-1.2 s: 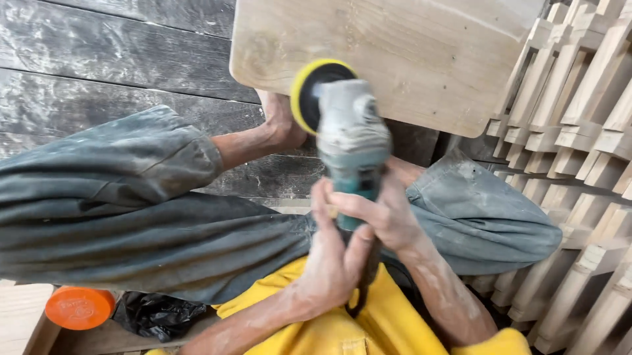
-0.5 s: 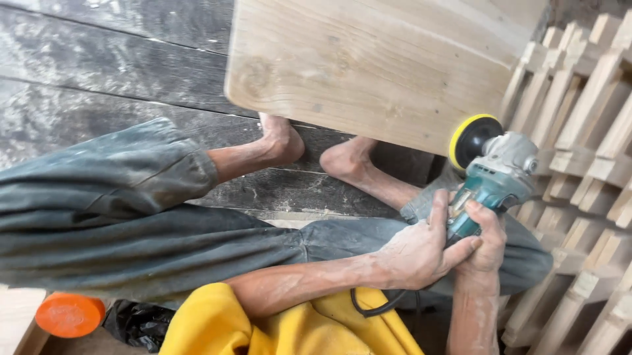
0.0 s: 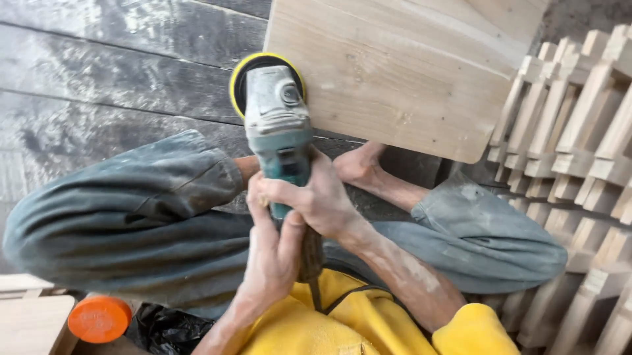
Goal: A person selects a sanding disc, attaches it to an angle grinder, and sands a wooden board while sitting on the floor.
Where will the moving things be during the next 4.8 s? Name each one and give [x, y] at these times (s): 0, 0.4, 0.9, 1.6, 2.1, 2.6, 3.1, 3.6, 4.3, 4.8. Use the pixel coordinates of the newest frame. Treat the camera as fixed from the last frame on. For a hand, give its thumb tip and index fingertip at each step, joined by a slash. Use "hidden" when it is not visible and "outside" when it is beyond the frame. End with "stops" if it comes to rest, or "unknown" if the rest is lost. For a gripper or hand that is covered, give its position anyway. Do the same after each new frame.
teal angle grinder with yellow sanding disc: [281, 148] [493, 185] [459, 117] [302, 46] [485, 121] [567, 149] [499, 91] [432, 1] [566, 5] outside
left hand: [298, 214]/[271, 168] [482, 241]/[456, 188] [453, 180]/[418, 134] [318, 121]/[288, 79] [488, 185]/[444, 137] [560, 197]/[512, 153] [477, 154]/[440, 110] [421, 88]/[387, 43] [548, 54]/[509, 47] outside
right hand: [266, 189]/[261, 166] [468, 207]/[468, 180] [426, 127]/[433, 121] [252, 79]/[269, 82] [439, 138]/[447, 137] [541, 165]/[532, 151] [471, 113]/[468, 98] [401, 40]/[392, 38] [553, 3]/[536, 10] outside

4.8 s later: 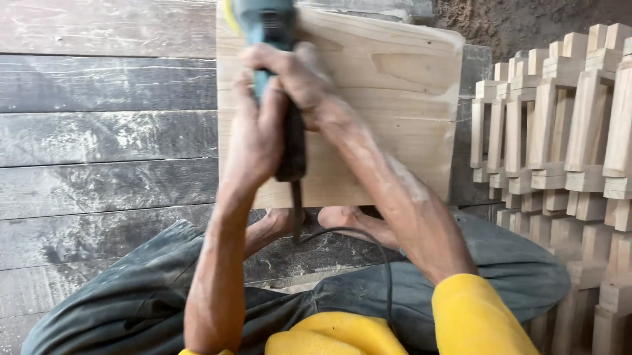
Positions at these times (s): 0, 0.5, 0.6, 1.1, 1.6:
teal angle grinder with yellow sanding disc: [269, 35] [524, 90] [543, 100] [562, 176] [548, 190]
wooden board with rounded corners: [338, 108] [338, 108] [338, 108] [328, 97] [297, 95]
left hand: [276, 85]/[273, 85] [525, 124]/[490, 115] [497, 153]/[463, 141] [325, 164]/[323, 173] [219, 33]/[223, 53]
right hand: [248, 63]/[246, 67] [516, 94]/[504, 81] [536, 106]/[519, 87] [546, 200]/[534, 162] [538, 213]/[525, 183]

